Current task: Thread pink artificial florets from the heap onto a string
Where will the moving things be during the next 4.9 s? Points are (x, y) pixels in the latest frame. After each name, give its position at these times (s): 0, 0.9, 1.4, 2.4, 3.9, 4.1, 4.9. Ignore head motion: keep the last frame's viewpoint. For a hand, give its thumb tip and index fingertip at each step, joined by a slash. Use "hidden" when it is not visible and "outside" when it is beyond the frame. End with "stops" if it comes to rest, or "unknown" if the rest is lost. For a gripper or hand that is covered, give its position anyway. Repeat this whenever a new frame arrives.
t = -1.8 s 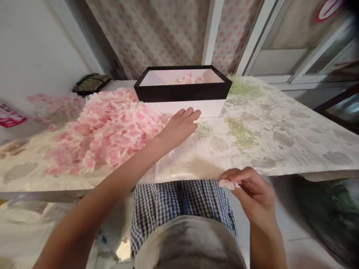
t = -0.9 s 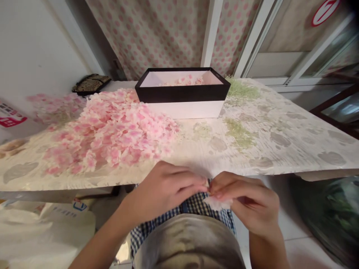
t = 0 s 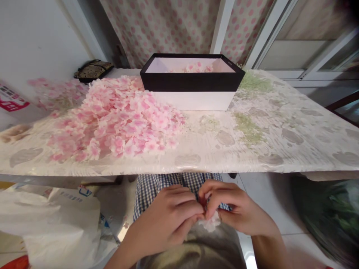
pink fabric floret: (210, 221) (216, 137) stops
pink fabric floret: hidden hidden (185, 150) (184, 152) (196, 164) (195, 166) (213, 173)
left hand: (200, 210)/(205, 222) (174, 156)/(179, 149) (182, 151)/(181, 142) (182, 152)/(183, 153) (194, 164)/(200, 160) (194, 167)/(200, 164) (163, 145)/(167, 145)
right hand: (210, 207)/(209, 223) (244, 142)/(249, 133) (257, 137)/(255, 136) (252, 129)/(248, 129) (201, 161)/(199, 161) (200, 165)/(199, 159) (210, 171)/(210, 174)

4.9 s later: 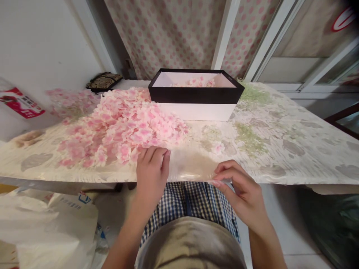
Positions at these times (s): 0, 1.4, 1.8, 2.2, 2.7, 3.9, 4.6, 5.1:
pink fabric floret: (218, 148) (218, 148) (218, 148) (214, 172) (206, 220) (208, 245) (211, 248) (211, 237)
thin green branched stem: hidden hidden hidden hidden (203, 197) (210, 212) (212, 221) (210, 210)
pink fabric floret: (216, 182) (196, 171) (219, 184) (228, 188) (226, 209) (222, 227) (220, 221) (226, 222)
left hand: (168, 153)/(172, 153) (190, 175)/(190, 165) (198, 169)/(205, 163) (211, 147)/(215, 150) (205, 196)/(210, 196) (212, 214)/(216, 228) (212, 222)/(217, 235) (206, 212)/(216, 212)
right hand: (214, 181)/(214, 183) (199, 177)/(200, 179) (221, 184)/(217, 184) (230, 188)/(227, 186) (226, 204)/(224, 210) (220, 215)/(220, 228) (220, 211)/(217, 223) (228, 214)/(222, 217)

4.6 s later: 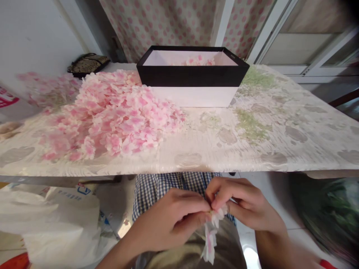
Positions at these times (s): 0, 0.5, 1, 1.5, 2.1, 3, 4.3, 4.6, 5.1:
pink fabric floret: (209, 243) (209, 233) (210, 247) (213, 254) (211, 253) (204, 252) (191, 201) (193, 153) (190, 155)
thin green branched stem: (210, 213) (207, 202) (204, 210) (206, 212) hidden hidden (188, 176) hidden hidden
pink fabric floret: (219, 214) (226, 215) (218, 218) (221, 224) (219, 223) (221, 223) (197, 169) (195, 143) (194, 140)
left hand: (209, 214)/(215, 227) (204, 205)/(214, 204) (201, 211)/(205, 220) (207, 217)/(209, 224) (206, 215)/(209, 222) (206, 215)/(213, 226) (186, 168)/(186, 173) (185, 142)/(188, 142) (185, 133)/(188, 134)
right hand: (219, 204)/(215, 216) (227, 205)/(221, 211) (213, 208)/(213, 217) (214, 213)/(216, 224) (214, 209)/(217, 222) (223, 217)/(221, 226) (244, 157)/(245, 148) (233, 139)/(232, 135) (230, 128)/(225, 134)

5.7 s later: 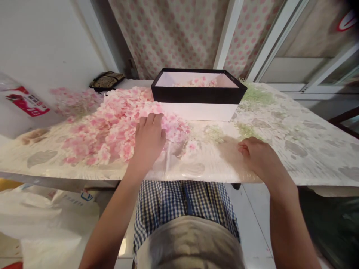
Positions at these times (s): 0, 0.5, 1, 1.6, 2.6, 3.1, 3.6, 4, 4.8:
pink fabric floret: hidden hidden (170, 122) (163, 126) (157, 117) (198, 177) (201, 180) (217, 171) (201, 187)
left hand: (161, 130)/(163, 118) (169, 132)/(166, 127) (171, 121)/(169, 124) (170, 128)/(166, 122) (164, 121)/(162, 115) (197, 172)/(199, 178) (200, 180)/(203, 189) (197, 183)/(203, 181) (194, 183)/(195, 173)
right hand: (245, 149)/(240, 150) (247, 145)/(241, 146) (248, 145)/(242, 144) (247, 145)/(242, 142) (246, 145)/(242, 142) (203, 182)/(200, 185) (204, 182)/(206, 185) (217, 172)/(215, 169) (202, 189)/(201, 191)

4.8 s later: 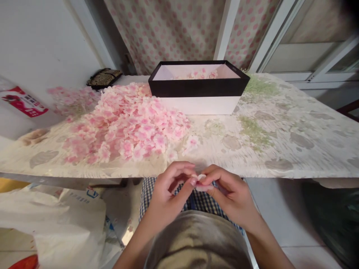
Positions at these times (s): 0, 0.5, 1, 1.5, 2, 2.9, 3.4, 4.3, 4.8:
pink fabric floret: (192, 142) (192, 142) (192, 142) (195, 156) (196, 185) (222, 197) (207, 167) (209, 172) (213, 180)
thin green branched stem: hidden hidden hidden hidden (194, 168) (201, 183) (191, 177) (196, 183) (201, 188)
pink fabric floret: (203, 183) (201, 182) (215, 183) (221, 196) (216, 183) (227, 185) (255, 252) (215, 216) (214, 221)
left hand: (195, 178)/(196, 169) (195, 183)/(197, 176) (182, 145)/(183, 143) (194, 157)/(195, 159) (195, 174)/(201, 179) (202, 194)/(198, 198) (207, 190)/(195, 187) (211, 200)/(198, 196) (217, 210)/(199, 203)
right hand: (204, 185)/(202, 187) (204, 183)/(204, 183) (214, 182)/(213, 182) (221, 194)/(220, 196) (216, 182)/(213, 183) (223, 186)/(225, 185) (248, 231)/(250, 246) (218, 213)/(211, 215) (215, 212)/(211, 215)

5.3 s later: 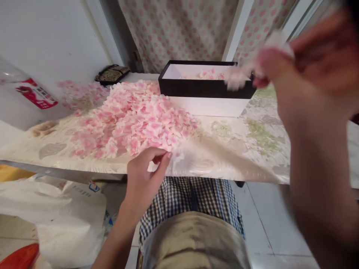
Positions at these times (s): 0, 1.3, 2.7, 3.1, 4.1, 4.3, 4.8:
pink fabric floret: (176, 158) (208, 148) (208, 142) (210, 145) (216, 147) (215, 148) (206, 159)
pink fabric floret: hidden hidden hidden hidden (174, 150) (174, 149) (196, 150)
left hand: (169, 155)/(169, 159) (209, 148)/(207, 144) (212, 143)/(210, 143) (212, 145)/(211, 145) (180, 157)/(177, 150) (178, 156)/(175, 147) (195, 153)/(193, 141)
right hand: (279, 51)/(265, 57) (246, 136)/(240, 140) (214, 144)/(211, 144) (214, 147)/(214, 149) (214, 147)/(213, 146) (211, 149)/(211, 145) (205, 158)/(204, 163)

